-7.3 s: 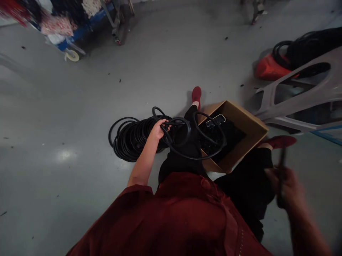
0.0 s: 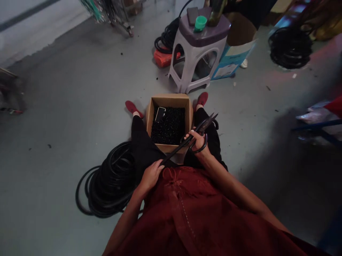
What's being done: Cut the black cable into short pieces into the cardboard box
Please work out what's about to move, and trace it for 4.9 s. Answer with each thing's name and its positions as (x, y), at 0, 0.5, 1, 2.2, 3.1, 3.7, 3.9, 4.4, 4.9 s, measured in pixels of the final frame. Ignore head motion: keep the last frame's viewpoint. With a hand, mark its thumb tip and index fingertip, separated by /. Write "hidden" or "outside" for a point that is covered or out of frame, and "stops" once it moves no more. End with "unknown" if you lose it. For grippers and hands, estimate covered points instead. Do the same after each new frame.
long black cable: (172, 154) (168, 159) (176, 118) (163, 128) (159, 120) (158, 124) (159, 124) (161, 121) (161, 120)
large black scissors: (201, 131) (215, 115) (192, 101) (180, 105) (176, 113) (178, 115) stops
left hand: (163, 167)/(165, 162) (144, 179)/(147, 174) (175, 123)/(177, 126) (177, 113)/(176, 113) (169, 104)/(168, 106) (171, 109)/(171, 109) (172, 108)/(171, 109) (173, 105)/(171, 107) (173, 105)/(171, 106)
right hand: (190, 131)/(194, 130) (206, 113)/(207, 114) (184, 101)/(186, 102) (175, 109)/(176, 108) (172, 116)/(173, 115) (173, 116)/(175, 117) stops

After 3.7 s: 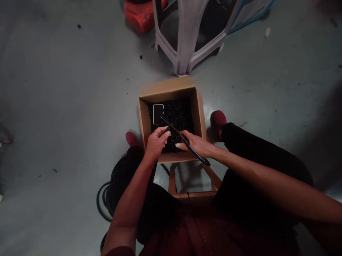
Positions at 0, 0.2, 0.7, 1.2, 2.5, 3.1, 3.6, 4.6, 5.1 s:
long black cable: (155, 167) (156, 167) (157, 167) (157, 166) (160, 165) (162, 163) (170, 153) (167, 165) (150, 146)
large black scissors: (184, 139) (185, 139) (185, 140) (185, 140) (187, 140) (189, 139) (194, 126) (199, 119) (189, 131)
left hand: (170, 132)/(170, 128) (171, 131)/(170, 127) (173, 129)/(169, 127) (172, 130)/(169, 128) (175, 130)/(171, 129) (178, 132)/(175, 130) (184, 139)/(183, 130) (185, 137)/(189, 139) (157, 120)/(158, 119)
right hand: (176, 146)/(179, 141) (177, 146)/(179, 140) (177, 149)/(179, 142) (178, 150)/(178, 141) (184, 145)/(186, 144) (184, 143)/(187, 144) (187, 134)/(188, 127) (191, 129)/(192, 121) (184, 132)/(182, 134)

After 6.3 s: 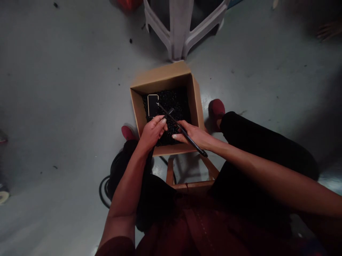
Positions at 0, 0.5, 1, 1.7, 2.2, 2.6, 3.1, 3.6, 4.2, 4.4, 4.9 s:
long black cable: (150, 154) (152, 154) (153, 156) (153, 156) (154, 155) (159, 151) (164, 149) (157, 152) (148, 147) stops
large black scissors: (181, 129) (182, 129) (182, 129) (182, 130) (184, 125) (190, 111) (199, 103) (199, 102) (183, 124) stops
left hand: (167, 119)/(168, 119) (168, 120)/(171, 118) (170, 121)/(171, 120) (169, 121)/(171, 121) (171, 122)/(173, 123) (176, 127)/(176, 117) (180, 128)/(183, 123) (174, 122)/(177, 121) (159, 113)/(162, 112) (160, 113)/(163, 112) (165, 116)/(168, 118)
right hand: (173, 137)/(174, 128) (177, 134)/(179, 130) (181, 136)/(180, 132) (182, 136)/(181, 133) (182, 130)/(182, 129) (181, 120)/(183, 115) (188, 112)/(191, 106) (188, 109)/(191, 104) (175, 132)/(178, 126) (174, 134)/(177, 127) (174, 135)/(176, 126)

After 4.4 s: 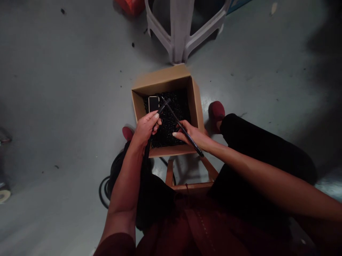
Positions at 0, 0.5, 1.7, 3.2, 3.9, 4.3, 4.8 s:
long black cable: (148, 147) (148, 148) (150, 151) (152, 151) (160, 150) (160, 152) (157, 152)
large black scissors: (182, 126) (182, 126) (183, 126) (192, 111) (194, 108) (198, 102) (201, 100)
left hand: (160, 114)/(163, 113) (165, 117)/(167, 119) (168, 119)/(170, 122) (172, 121)/(174, 125) (177, 132)/(185, 128) (179, 130)/(182, 126) (177, 124)/(180, 124)
right hand: (173, 134)/(176, 128) (173, 135)/(176, 127) (180, 132)/(180, 130) (185, 120)/(187, 116) (184, 118)/(188, 111) (189, 114)/(193, 105) (189, 110)/(193, 103)

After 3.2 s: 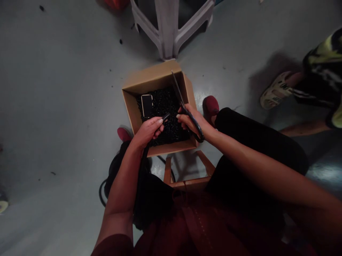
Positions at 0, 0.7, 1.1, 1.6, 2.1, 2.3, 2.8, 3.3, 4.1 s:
long black cable: (145, 152) (153, 150) (154, 153) (151, 153) (150, 152) (151, 152) (146, 149) (140, 148) (139, 149)
large black scissors: (184, 108) (185, 105) (189, 99) (192, 97) (192, 97) (192, 98) (189, 102) (175, 123) (175, 122)
left hand: (164, 120)/(166, 123) (169, 130)/(178, 126) (172, 128)/(175, 124) (169, 123)/(173, 122) (170, 123)/(173, 122) (170, 123)/(173, 123) (160, 114)/(163, 115) (150, 108)/(153, 110) (155, 112)/(158, 115)
right hand: (177, 117)/(179, 114) (176, 116)/(179, 109) (180, 111)/(183, 102) (180, 107)/(184, 100) (180, 109)/(183, 100) (181, 110)/(184, 100) (179, 107)/(181, 106) (167, 131)/(170, 125) (166, 132)/(168, 123)

